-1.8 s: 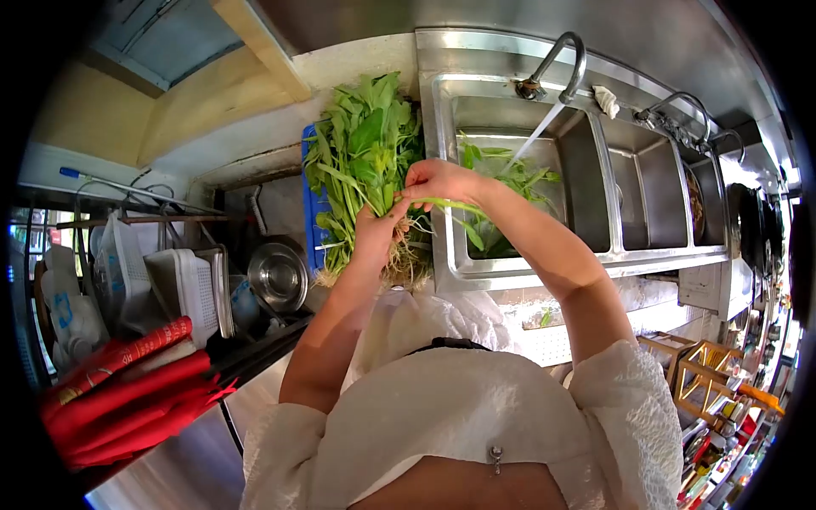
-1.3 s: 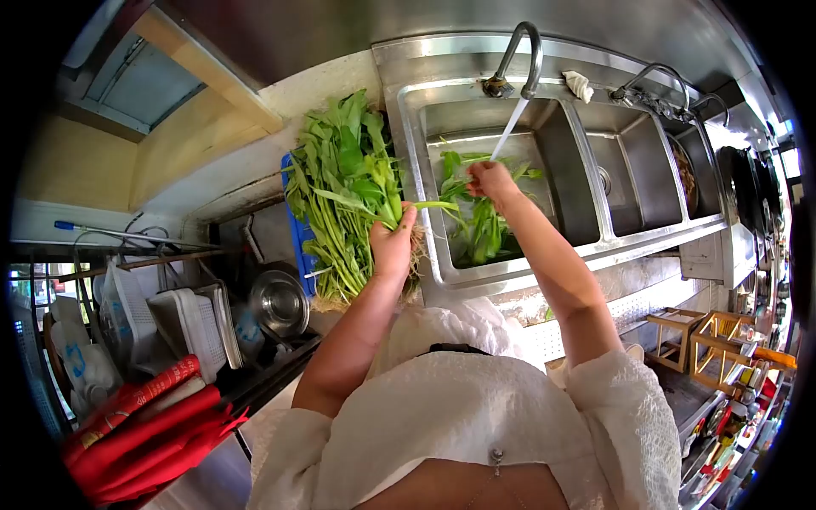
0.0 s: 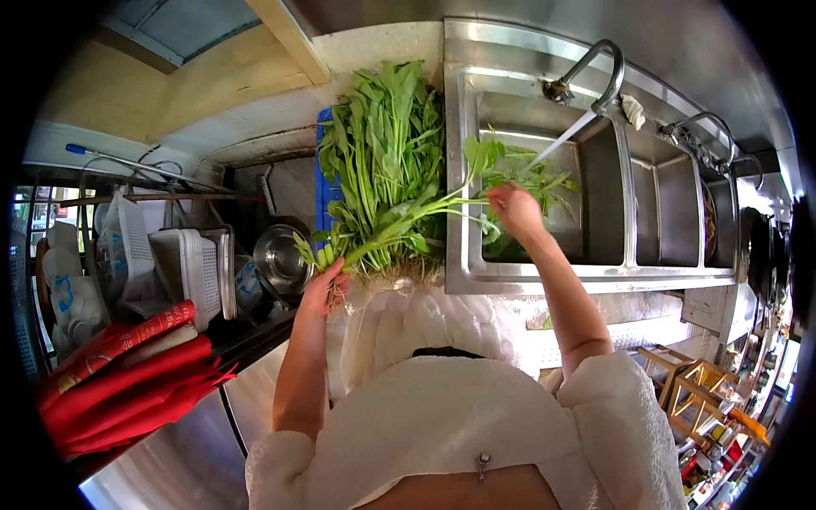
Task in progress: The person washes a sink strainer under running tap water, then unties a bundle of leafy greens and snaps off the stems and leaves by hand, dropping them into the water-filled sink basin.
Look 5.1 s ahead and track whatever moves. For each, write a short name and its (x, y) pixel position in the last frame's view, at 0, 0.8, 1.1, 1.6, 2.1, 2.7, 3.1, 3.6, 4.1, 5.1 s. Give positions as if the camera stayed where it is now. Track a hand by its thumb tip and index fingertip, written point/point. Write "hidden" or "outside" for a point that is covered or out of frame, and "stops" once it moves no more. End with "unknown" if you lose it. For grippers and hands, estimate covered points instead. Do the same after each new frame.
bunch of water spinach stems with roots: (339, 263) (360, 255) (374, 244) (378, 235) (379, 242) (400, 232) (437, 224) (435, 232) (432, 233) (456, 198)
left hand: (339, 262)/(339, 267) (362, 252)/(371, 252) (374, 239)/(382, 249) (376, 228)/(387, 229) (383, 237)/(395, 237) (411, 226)/(408, 249) (448, 218)/(446, 240) (459, 237)/(460, 227) (438, 240)/(446, 226) (473, 189)/(471, 194)
right hand: (494, 198)/(493, 197) (485, 206)/(485, 207) (518, 196)/(516, 188) (512, 204)/(515, 195) (500, 206)/(495, 203) (519, 181)/(516, 183) (527, 169)/(519, 179) (508, 204)/(496, 200) (509, 228)/(513, 210) (489, 199)/(489, 185)

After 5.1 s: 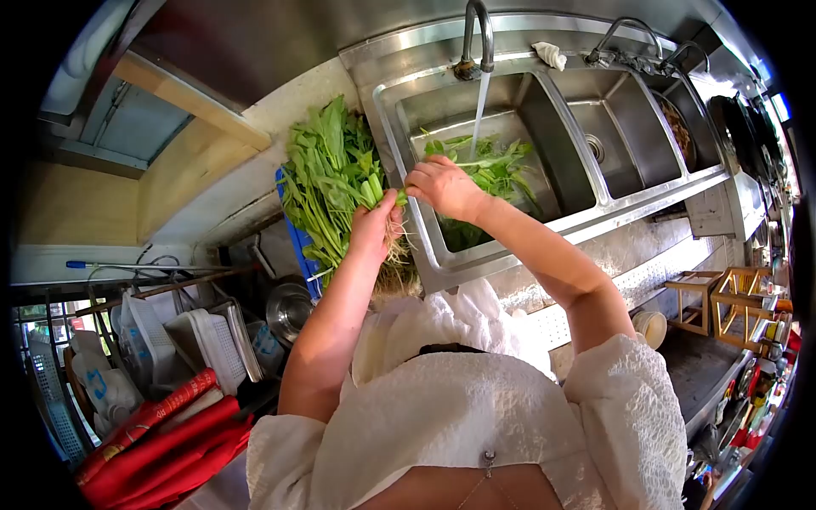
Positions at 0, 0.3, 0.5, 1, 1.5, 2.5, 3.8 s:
bunch of water spinach stems with roots: (383, 204) (371, 218) (289, 280) (272, 310) (280, 314) (341, 236) (363, 229)
leafy water spinach stalk: hidden hidden hidden (333, 234) (331, 241) (375, 149) (404, 165)
left hand: (393, 190)/(394, 195) (375, 206)/(380, 211) (295, 271)/(303, 263) (279, 300)/(280, 296) (292, 308)/(290, 305) (354, 235)/(363, 225) (379, 226)/(379, 229)
right hand: (412, 193)/(410, 181) (472, 113)/(468, 125) (444, 126)/(446, 114) (342, 265)/(358, 257) (344, 281)/(353, 272) (363, 200)/(355, 199) (412, 198)/(403, 179)

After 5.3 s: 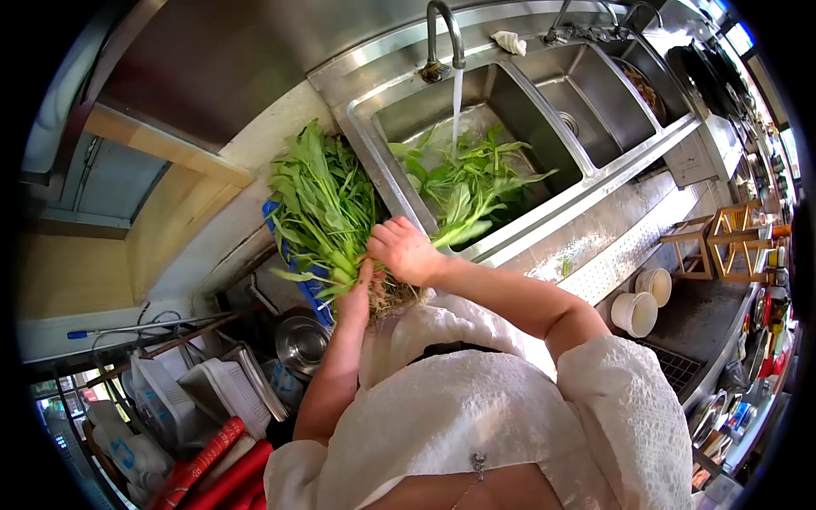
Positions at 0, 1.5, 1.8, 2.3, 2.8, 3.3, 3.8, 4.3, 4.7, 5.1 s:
bunch of water spinach stems with roots: (357, 274) (332, 283) (334, 283) (333, 271) (336, 265) (352, 261) (368, 249) (370, 242) (376, 236) (379, 225)
leafy water spinach stalk: (446, 233) (420, 235) (418, 232) (407, 237) (410, 230) (413, 217) (416, 209) (405, 220) (418, 214) (410, 216)
left hand: (369, 258)/(371, 255) (342, 269)/(349, 265) (345, 270)/(350, 267) (344, 258)/(351, 253) (346, 251)/(353, 248) (360, 248)/(365, 248) (376, 238)/(379, 240) (375, 232)/(380, 233) (387, 225)/(392, 225) (392, 216)/(394, 212)
right hand: (381, 257)/(380, 250) (479, 168)/(472, 177) (458, 204)/(449, 197) (451, 220)/(448, 209) (448, 220)/(453, 212) (453, 195)/(451, 191) (441, 178)/(442, 181) (435, 203)/(435, 197) (464, 150)/(464, 152) (413, 211)/(418, 212)

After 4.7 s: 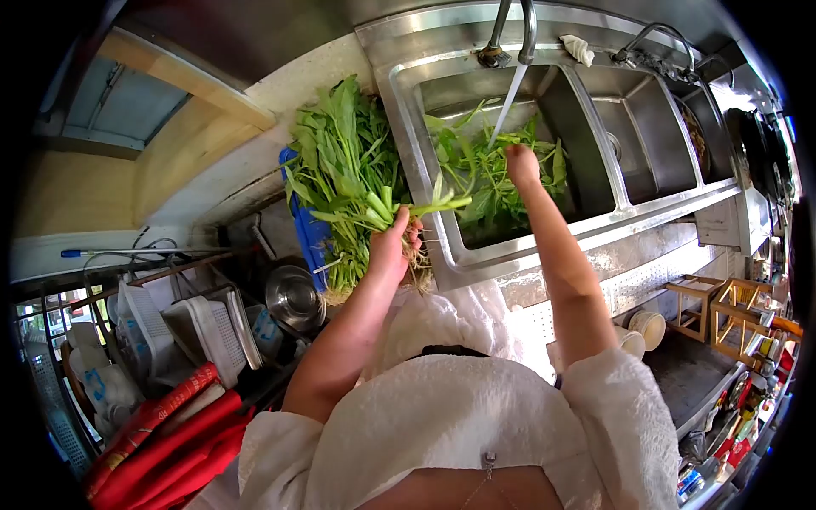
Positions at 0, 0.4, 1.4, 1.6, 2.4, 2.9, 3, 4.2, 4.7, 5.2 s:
bunch of water spinach stems with roots: (390, 217) (396, 206) (290, 285) (293, 276) (299, 295) (281, 256) (302, 245) (334, 251) (348, 231) (368, 233)
long water spinach stalk: hidden hidden hidden hidden (343, 203) (325, 154) (365, 151) (425, 236) (443, 225) (432, 224)
left hand: (405, 208)/(409, 209) (413, 202)/(416, 198) (304, 282)/(307, 275) (319, 281)/(321, 277) (315, 290)/(315, 293) (295, 242)/(296, 241) (318, 239)/(320, 240) (350, 248)/(348, 254) (370, 225)/(365, 224) (386, 226)/(383, 227)
right hand: (504, 147)/(503, 148) (436, 201)/(441, 202) (297, 255)/(311, 247) (282, 259)/(287, 244) (340, 220)/(353, 209) (312, 161)/(323, 157) (353, 170)/(359, 171) (473, 217)/(471, 224) (508, 194)/(508, 198) (498, 180)/(493, 182)

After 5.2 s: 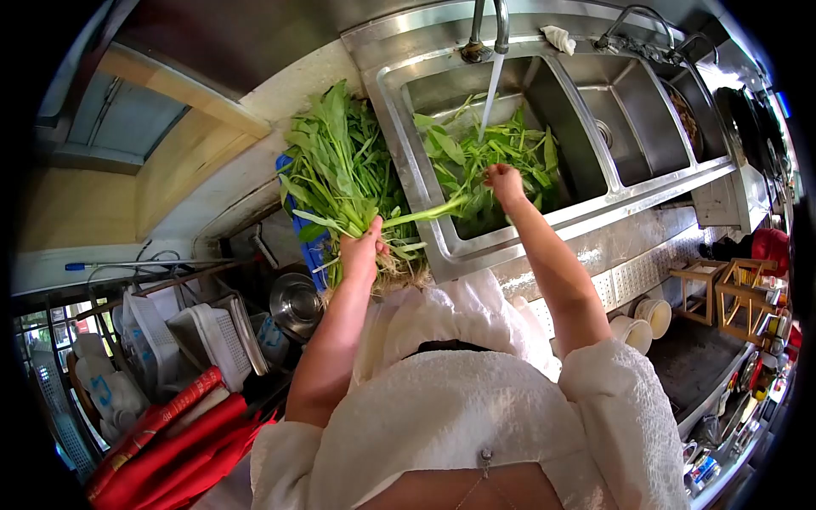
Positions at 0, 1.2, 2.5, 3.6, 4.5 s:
bunch of water spinach stems with roots: (361, 227) (275, 318) (314, 276) (334, 254) (358, 216)
thick leafy water spinach stalk: hidden hidden (368, 220) (413, 202) (412, 182)
left hand: (378, 218)/(375, 221) (278, 299)/(283, 299) (329, 276)/(331, 276) (345, 253)/(346, 252) (372, 214)/(375, 217)
right hand: (487, 170)/(483, 173) (384, 200)/(386, 196) (372, 245)/(381, 242) (480, 140)/(479, 128) (464, 145)/(462, 151)

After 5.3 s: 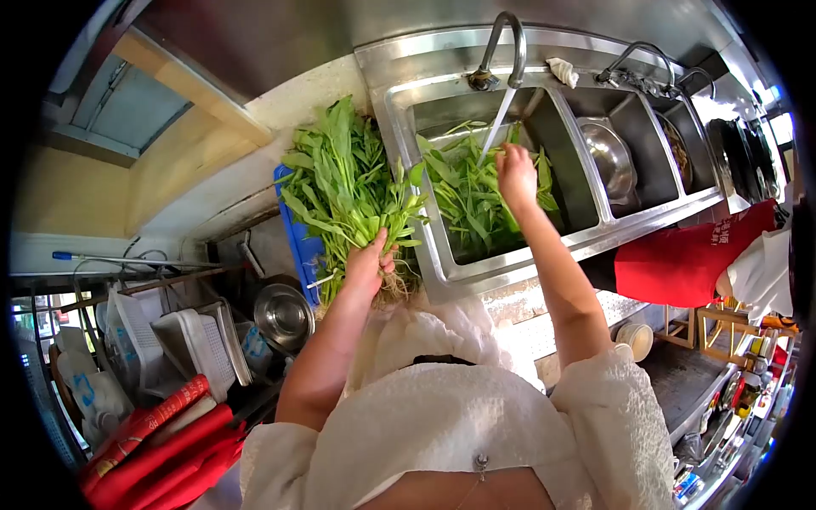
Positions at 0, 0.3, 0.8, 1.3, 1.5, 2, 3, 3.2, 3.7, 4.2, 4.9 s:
bunch of water spinach stems with roots: (376, 236) (390, 240) (348, 282) (377, 278) (382, 262) (493, 352) (568, 474) (564, 466) hidden hidden hidden
thin water spinach stalk: hidden hidden hidden hidden hidden hidden hidden hidden hidden (334, 244) (394, 211)
left hand: (383, 230)/(385, 233) (401, 233)/(396, 230) (381, 252)/(380, 252) (400, 256)/(400, 251) (393, 233)/(390, 230) (475, 307)/(482, 294) (531, 391)/(535, 384) (447, 350)/(452, 341) (339, 280)/(337, 279) (327, 248)/(326, 252) (337, 256)/(340, 254)
right hand: (502, 152)/(506, 149) (436, 225)/(436, 216) (395, 275)/(404, 268) (429, 268)/(418, 259) (479, 198)/(478, 195) (467, 340)/(508, 304) (558, 459)/(562, 460) (538, 407)/(540, 406) (423, 281)/(424, 273) (364, 259)/(369, 258) (391, 236)/(393, 223)

